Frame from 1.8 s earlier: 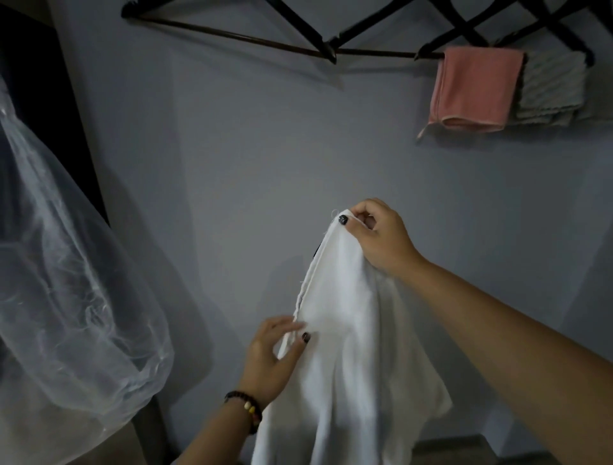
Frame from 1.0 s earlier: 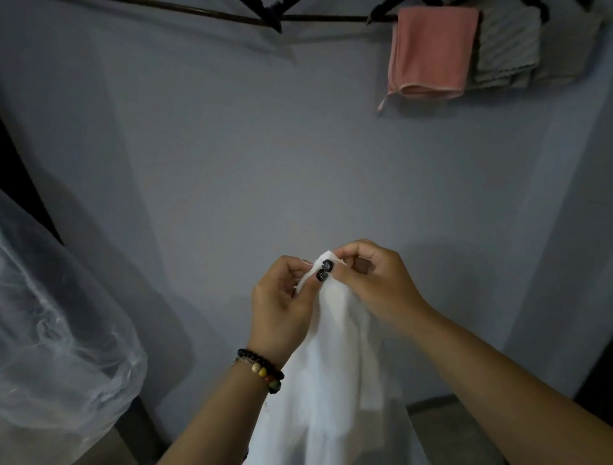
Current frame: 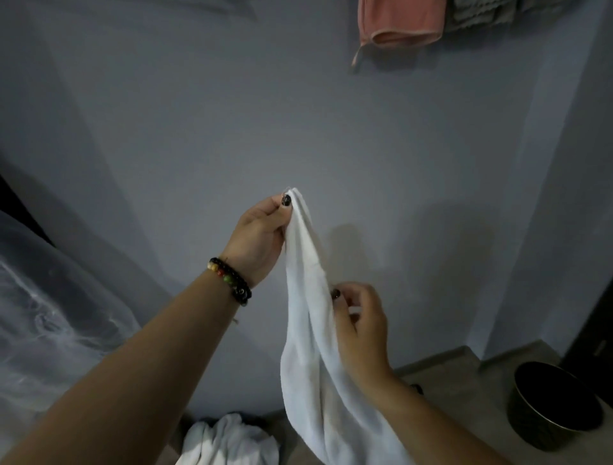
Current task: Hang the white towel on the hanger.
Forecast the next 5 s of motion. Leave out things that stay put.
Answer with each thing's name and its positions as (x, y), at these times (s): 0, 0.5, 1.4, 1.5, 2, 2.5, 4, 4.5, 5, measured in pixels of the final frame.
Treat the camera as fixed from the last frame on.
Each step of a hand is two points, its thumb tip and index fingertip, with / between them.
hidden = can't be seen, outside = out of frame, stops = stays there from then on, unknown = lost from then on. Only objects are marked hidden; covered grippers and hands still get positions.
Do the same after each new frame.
white towel: (318, 355) (306, 339) (302, 338) (303, 329) (296, 297) (304, 288) (309, 306) (317, 340) (309, 334)
left hand: (290, 208)/(301, 208) (264, 194)/(267, 195) (182, 192)/(186, 194) (172, 193)/(178, 194) (133, 195)/(142, 204) (119, 195)/(127, 202) (152, 247)/(149, 252) (178, 281)/(174, 289) (218, 239)/(203, 233)
right hand: (334, 297)/(335, 289) (339, 319)/(340, 318) (387, 292)/(389, 285) (401, 282)/(401, 271) (446, 232)/(440, 228) (468, 217)/(462, 209) (489, 193)/(486, 202) (473, 228)/(481, 234) (408, 189)/(396, 187)

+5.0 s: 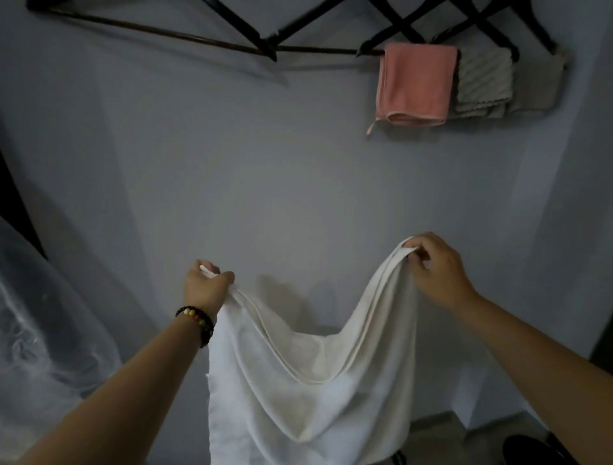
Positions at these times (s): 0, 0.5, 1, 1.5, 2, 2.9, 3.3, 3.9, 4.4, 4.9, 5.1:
white towel: (314, 388) (325, 389) (307, 392) (306, 425) (303, 445) (299, 444) (333, 455) (322, 439) (287, 389) (288, 378) (294, 371)
left hand: (230, 278)/(218, 272) (263, 267)/(247, 258) (291, 294)/(278, 285) (298, 333)/(284, 327) (301, 346)/(284, 343) (272, 417)/(245, 409) outside (249, 357)/(241, 355) (203, 318)/(212, 319) (216, 278)/(220, 276) (207, 280)/(212, 282)
right hand: (418, 253)/(407, 249) (385, 249)/(373, 247) (344, 300)/(334, 299) (321, 330)/(321, 328) (315, 357)/(334, 347) (312, 346)/(320, 348) (342, 354)/(350, 355) (399, 366)/(408, 374) (345, 317)/(357, 324) (378, 283)/(381, 289) (369, 282)/(372, 288)

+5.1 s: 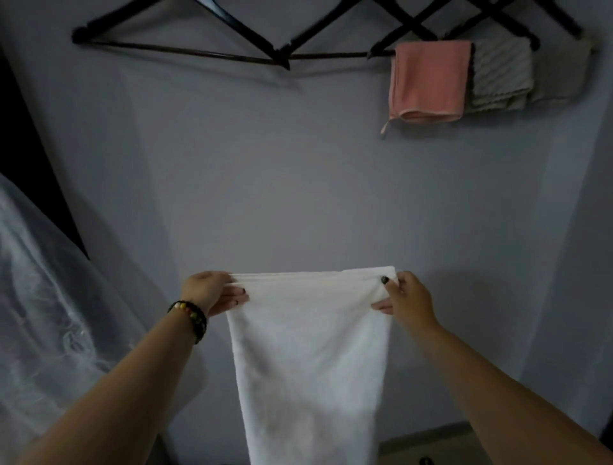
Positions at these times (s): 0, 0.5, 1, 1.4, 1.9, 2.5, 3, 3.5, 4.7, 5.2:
white towel: (311, 364) (306, 327) (289, 310) (339, 341) (433, 372) (449, 371) (444, 363) (398, 342) (332, 320) (287, 369)
left hand: (229, 277)/(233, 280) (234, 255)/(220, 248) (212, 220)/(189, 209) (328, 235)/(322, 223) (453, 258)/(441, 257) (492, 254)/(469, 254) (373, 192)/(366, 205) (300, 212)/(298, 232) (344, 193)/(321, 186) (319, 254)/(301, 242)
right hand: (384, 278)/(388, 284) (379, 221)/(382, 225) (342, 191)/(347, 195) (357, 223)/(360, 224) (454, 270)/(466, 266) (473, 314)/(473, 309) (452, 383)/(456, 372) (458, 298)/(453, 304) (379, 365)/(391, 349) (316, 269)/(323, 265)

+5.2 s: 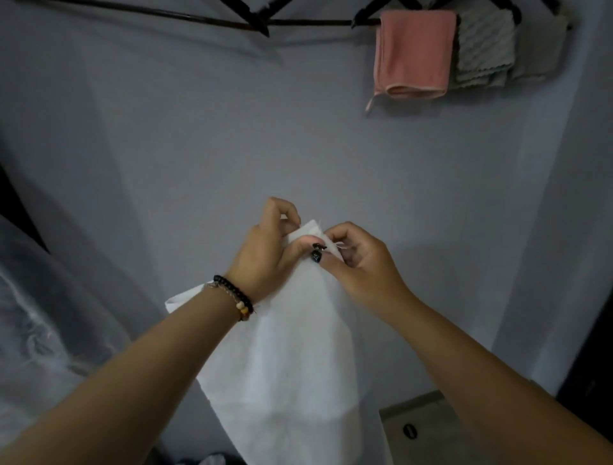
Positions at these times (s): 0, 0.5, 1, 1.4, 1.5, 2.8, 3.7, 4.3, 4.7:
white towel: (287, 360) (280, 390) (327, 405) (372, 409) (382, 412) (405, 426) (416, 391) (426, 318) (445, 268)
left hand: (316, 237)/(295, 224) (288, 320)/(276, 311) (290, 401)/(278, 395) (325, 417)/(331, 420) (339, 419)/(345, 413) (307, 404)/(311, 406) (326, 367)/(294, 351) (345, 240)/(345, 256) (402, 194)/(409, 191)
right hand: (313, 252)/(320, 248) (318, 287)/(318, 281) (355, 304)/(356, 301) (407, 326)/(407, 323) (413, 329)/(412, 323) (466, 345)/(466, 345) (476, 296)/(480, 300) (524, 234)/(534, 230) (506, 203)/(537, 185)

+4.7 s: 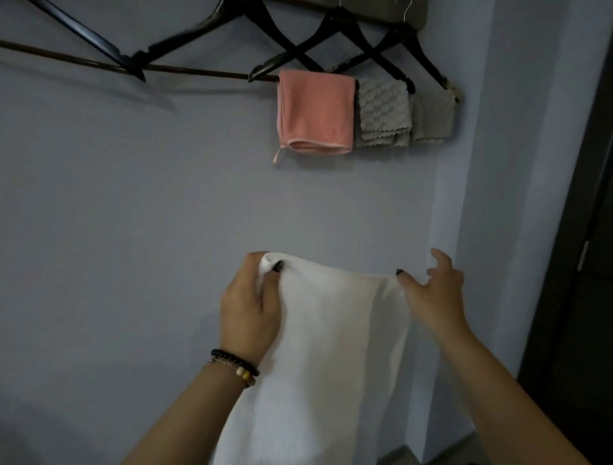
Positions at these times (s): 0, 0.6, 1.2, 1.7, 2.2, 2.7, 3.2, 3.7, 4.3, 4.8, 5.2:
white towel: (316, 364) (262, 276) (235, 266) (254, 216) (262, 155) (281, 136) (297, 131) (285, 119) (330, 169) (411, 289) outside
black wooden hanger: (238, 34) (238, 34) (238, 34) (238, 34) (238, 34) (242, 21) outside outside (286, 15) (314, 177) (382, 312)
left hand: (270, 267)/(277, 264) (244, 218)/(250, 214) (203, 195)/(204, 197) (213, 187)/(186, 156) (192, 98)/(174, 92) (199, 44)/(178, 32) outside/(131, 4) (162, 1)/outside (271, 101)/(254, 121) (267, 169)/(309, 276) (481, 322)/(396, 308)
right hand: (400, 269)/(429, 249) (272, 229)/(287, 248) (279, 238)/(295, 250) (266, 163)/(290, 161) (268, 94)/(287, 86) (269, 68)/(290, 51) (275, 51)/(302, 40) outside (299, 39)/outside (346, 147)/(358, 107) (432, 231)/(461, 199)

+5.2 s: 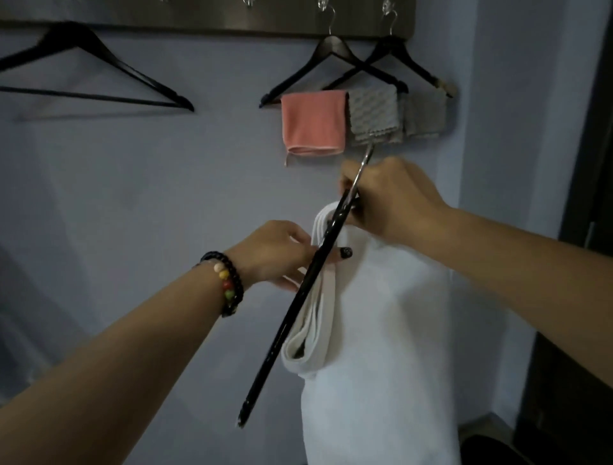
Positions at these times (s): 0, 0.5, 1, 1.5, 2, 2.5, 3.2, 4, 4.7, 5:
white towel: (378, 345) (492, 433) outside outside outside outside outside outside (389, 427) (352, 450)
black wooden hanger: (321, 259) (437, 317) (508, 427) outside outside outside outside outside outside (451, 433)
left hand: (348, 252)/(322, 253) (439, 288)/(424, 300) (469, 378)/(471, 407) (448, 462)/outside outside (375, 443)/outside outside (391, 394)/(397, 403) (368, 326)/(368, 334) (276, 379)/(285, 380)
right hand: (340, 207)/(351, 188) (446, 269)/(461, 265) (514, 407)/(513, 393) outside/(501, 452) outside outside (433, 453)/outside (450, 430)/(454, 451) (464, 426)/(465, 441) (448, 386)/(448, 397)

